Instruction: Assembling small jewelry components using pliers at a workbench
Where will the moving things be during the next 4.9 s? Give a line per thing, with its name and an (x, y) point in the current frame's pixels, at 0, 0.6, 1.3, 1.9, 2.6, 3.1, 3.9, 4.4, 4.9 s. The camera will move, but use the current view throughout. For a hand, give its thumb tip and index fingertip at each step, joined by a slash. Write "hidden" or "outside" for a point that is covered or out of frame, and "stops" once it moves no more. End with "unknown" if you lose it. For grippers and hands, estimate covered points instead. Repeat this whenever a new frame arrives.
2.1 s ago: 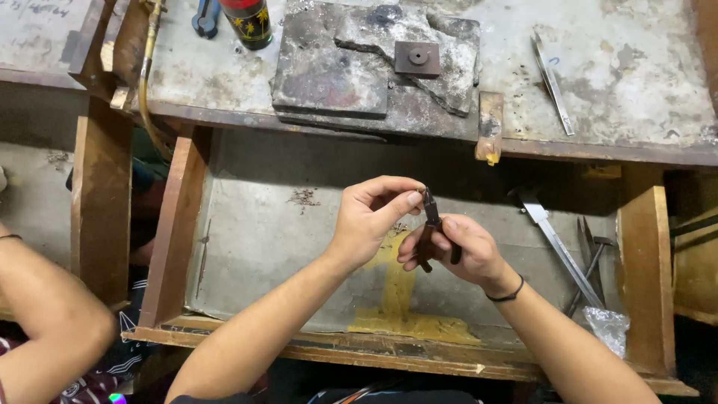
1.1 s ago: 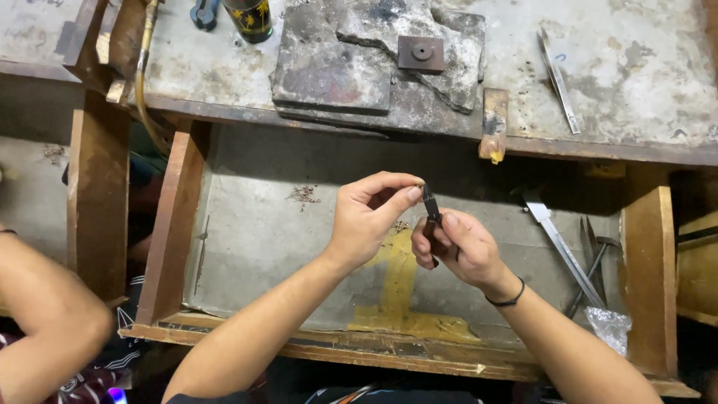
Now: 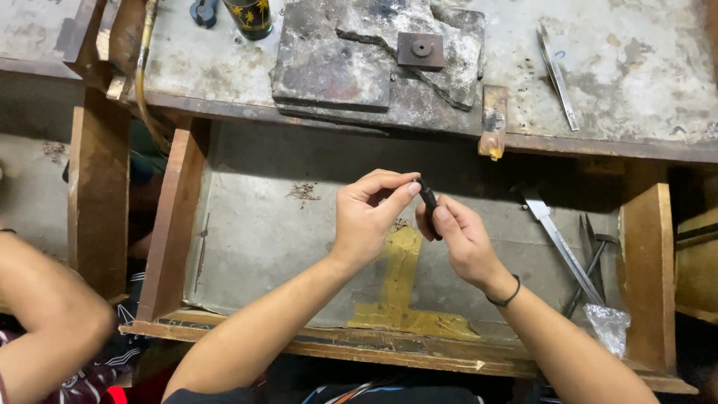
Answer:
small dark pliers: (430, 203) (432, 202) (436, 206) (439, 206) (437, 204) (439, 203) (439, 207) (438, 212) (446, 236)
tiny copper wire component: (416, 180) (417, 179) (423, 185) (422, 185) (422, 184) (422, 183) (427, 187) (426, 189) (434, 215)
left hand: (418, 186)/(415, 174) (419, 186)/(416, 174) (426, 191)/(426, 179) (423, 192)/(419, 181) (422, 191)/(421, 179) (423, 192)/(420, 181) (434, 197)/(431, 178) (425, 192)/(429, 180) (434, 219)/(442, 208)
right hand: (436, 204)/(434, 236) (435, 205)/(425, 226) (439, 208)/(439, 238) (433, 206)/(438, 232) (438, 207)/(446, 238) (438, 204)/(442, 229) (441, 214)/(449, 244) (442, 214)/(443, 247) (457, 229)/(474, 254)

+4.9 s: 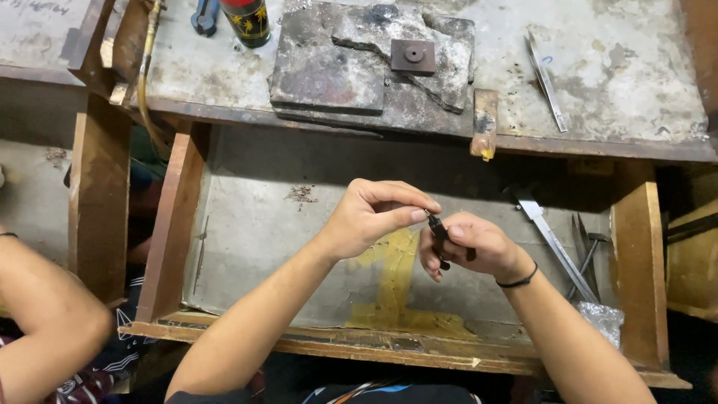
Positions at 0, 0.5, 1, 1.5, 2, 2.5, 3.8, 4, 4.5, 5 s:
small dark pliers: (440, 233) (444, 241) (438, 219) (432, 201) (433, 199) (443, 200) (476, 185) (479, 183) (468, 185) (475, 178)
tiny copper wire component: (427, 212) (427, 222) (420, 190) (417, 183) (417, 181) (426, 177) (413, 185) (422, 191) (409, 188) hidden
left hand: (427, 216)/(435, 205) (425, 225)/(435, 216) (417, 196)/(420, 183) (416, 186)/(419, 178) (416, 184)/(420, 176) (414, 187)/(418, 176) (411, 180)/(417, 176) (422, 191)/(427, 183) (407, 185)/(412, 180) (300, 193)/(313, 178)
right hand: (450, 226)/(467, 251) (451, 234)/(457, 266) (444, 216)/(421, 237) (438, 205)/(437, 233) (439, 200)/(432, 233) (452, 198)/(455, 241) (441, 201)/(441, 194) (443, 201)/(442, 193) (439, 200)/(432, 190) (450, 189)/(443, 190)

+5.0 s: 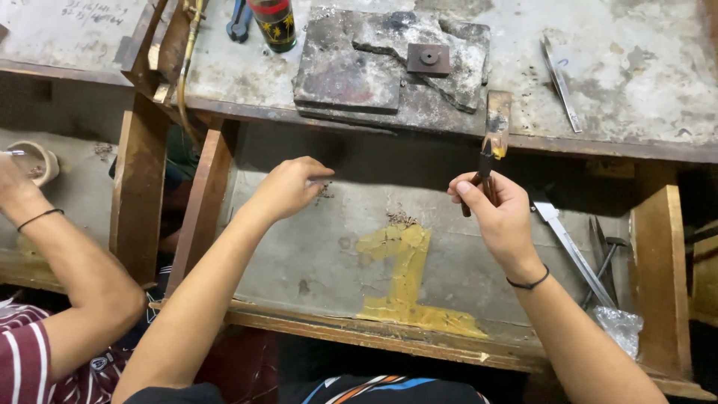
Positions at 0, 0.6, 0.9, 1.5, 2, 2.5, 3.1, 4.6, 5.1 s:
small dark pliers: (484, 172) (477, 174) (473, 178) (464, 186) (449, 197) (447, 198) (445, 191) stops
tiny copper wire component: hidden hidden hidden hidden (403, 208) (416, 194) (418, 174) stops
left hand: (317, 186)/(330, 172) (320, 197)/(329, 184) (381, 220)/(391, 197) (398, 215)/(399, 212) (399, 211)/(402, 208) (412, 198)/(418, 191) (417, 185)/(418, 172) stops
right hand: (459, 183)/(452, 184) (455, 184)/(451, 186) (455, 183)/(451, 188) (450, 189)/(462, 209) (442, 201)/(456, 215) (440, 201)/(455, 215) (448, 193)/(467, 214) (450, 191)/(466, 222) (444, 188)/(460, 208)

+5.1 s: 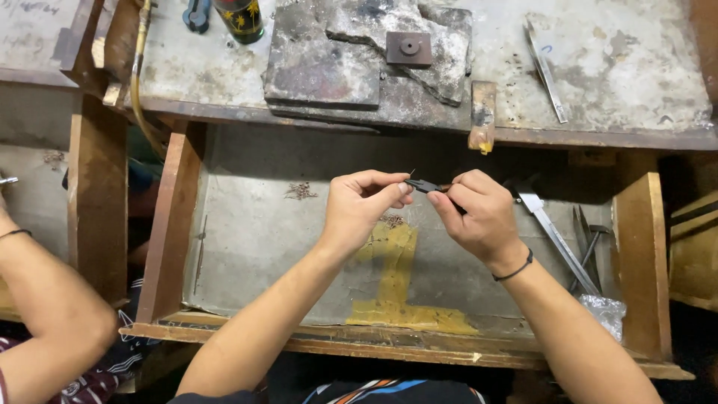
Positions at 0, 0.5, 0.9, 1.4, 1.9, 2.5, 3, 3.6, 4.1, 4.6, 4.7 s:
small dark pliers: (433, 189) (445, 179) (444, 183) (443, 184) (443, 184) (443, 186) (441, 184) (449, 172) (446, 174) (437, 182) (435, 182)
tiny copper wire component: (409, 176) (407, 176) (415, 176) (417, 179) (416, 178) (417, 180) (414, 177) (420, 195) (420, 190) (426, 198) (424, 198)
left hand: (406, 187)/(409, 174) (405, 182)/(402, 172) (414, 186)/(414, 170) (414, 187)/(415, 169) (413, 189)/(415, 171) (414, 189)/(414, 172) (413, 191)/(411, 172) (423, 198)/(426, 165) (417, 192)/(418, 176) (424, 196)/(427, 183) (423, 196)/(426, 183)
right hand: (433, 188)/(449, 208) (445, 181)/(457, 205) (444, 184)/(455, 206) (443, 186)/(454, 207) (444, 186)/(453, 206) (442, 186)/(455, 210) (440, 185)/(454, 209) (437, 191)/(440, 201) (434, 194)/(433, 200) (424, 202)/(426, 208) (424, 202)/(426, 209)

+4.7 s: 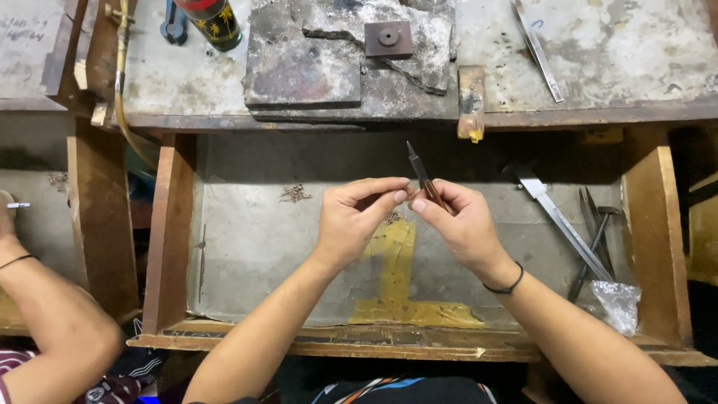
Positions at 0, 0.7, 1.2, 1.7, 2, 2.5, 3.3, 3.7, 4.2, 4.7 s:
small dark pliers: (422, 177) (423, 177) (424, 178) (421, 192) (421, 192) (420, 193) (416, 192) (405, 207) (410, 212) (412, 211)
tiny copper wire component: (411, 195) (411, 195) (411, 193) (394, 182) (395, 182) (393, 182) (386, 178) (385, 176) (392, 183) (390, 182)
left hand: (408, 194)/(409, 180) (409, 193)/(408, 170) (408, 192)/(405, 177) (395, 191)/(391, 176) (394, 191)/(392, 176) (393, 191)/(389, 176) (388, 189)/(382, 172) (384, 182)/(382, 168) (388, 192)/(389, 175) (388, 190)/(388, 175)
right hand: (412, 199)/(415, 205) (412, 201)/(416, 208) (412, 201)/(416, 209) (421, 197)/(422, 219) (420, 199)/(423, 219) (420, 198)/(423, 220) (410, 198)/(425, 213) (420, 209)/(420, 244) (426, 209)/(417, 246) (426, 204)/(430, 243)

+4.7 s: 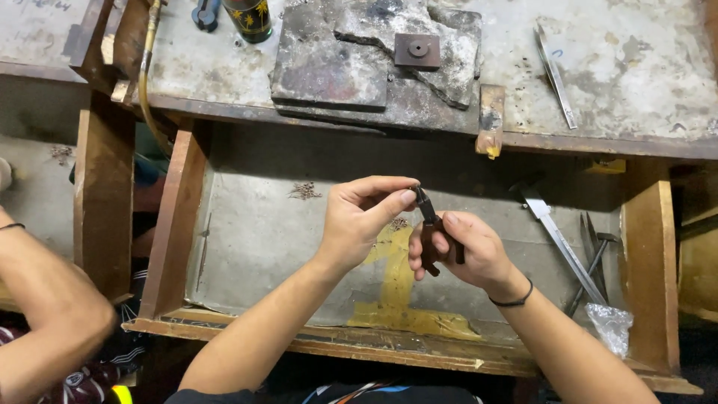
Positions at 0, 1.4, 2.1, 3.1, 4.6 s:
small dark pliers: (430, 218) (430, 207) (432, 213) (443, 245) (442, 202)
tiny copper wire component: (414, 187) (412, 188) (416, 193) (427, 229) (415, 190)
left hand: (411, 195)/(413, 180) (411, 195)/(410, 184) (413, 198)/(414, 187) (425, 230)/(435, 221) (416, 196)/(417, 184)
right hand: (445, 213)/(445, 250) (437, 211)/(429, 233) (438, 215)/(441, 245) (453, 243)/(435, 271) (452, 209)/(440, 237)

